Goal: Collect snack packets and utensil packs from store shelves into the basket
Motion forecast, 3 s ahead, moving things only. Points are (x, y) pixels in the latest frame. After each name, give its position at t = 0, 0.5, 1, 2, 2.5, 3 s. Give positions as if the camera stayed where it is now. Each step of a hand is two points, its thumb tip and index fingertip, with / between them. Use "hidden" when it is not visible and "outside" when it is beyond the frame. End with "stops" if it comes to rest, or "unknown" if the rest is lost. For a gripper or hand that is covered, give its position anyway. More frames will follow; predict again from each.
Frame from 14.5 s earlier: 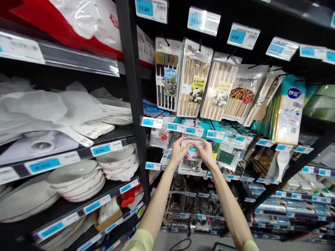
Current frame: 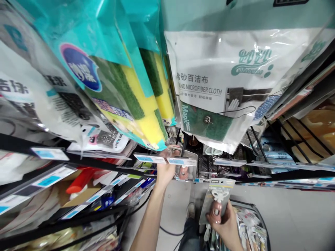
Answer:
pink peeler pack: (217, 203) (214, 208) (208, 187) (219, 229) hidden hidden
left hand: (177, 151)/(175, 149) (180, 143)/(176, 143) (189, 153)/(191, 148) unknown
right hand: (209, 215)/(217, 203) (206, 219)/(214, 213) (203, 197)/(209, 192) (213, 231)/(216, 218) unknown

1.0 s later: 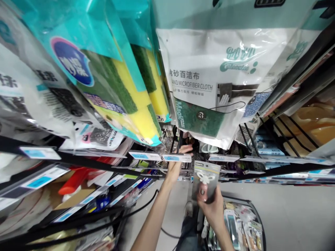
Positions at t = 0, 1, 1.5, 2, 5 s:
pink peeler pack: (205, 183) (216, 224) hidden hidden hidden
right hand: (200, 193)/(206, 187) (210, 226)/(213, 213) unknown

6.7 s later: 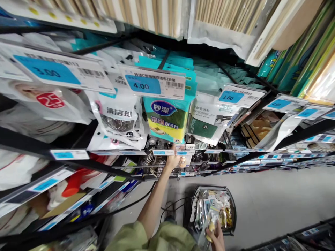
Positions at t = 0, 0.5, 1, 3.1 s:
yellow peeler pack: (210, 227) (210, 231) (196, 173) (183, 148)
right hand: (209, 227)/(217, 215) (212, 228)/(215, 219) (196, 174)/(199, 170) (224, 223)/(226, 223)

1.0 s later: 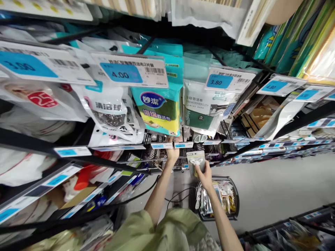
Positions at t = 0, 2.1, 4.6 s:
yellow peeler pack: (196, 165) (183, 141) (183, 141)
teal utensil pack: hidden (216, 197) (208, 211)
left hand: (179, 139)/(179, 135) (217, 230)/(221, 217) (215, 214)/(210, 207)
right hand: (196, 166)/(199, 161) (227, 210)/(229, 209) (243, 219)/(233, 222)

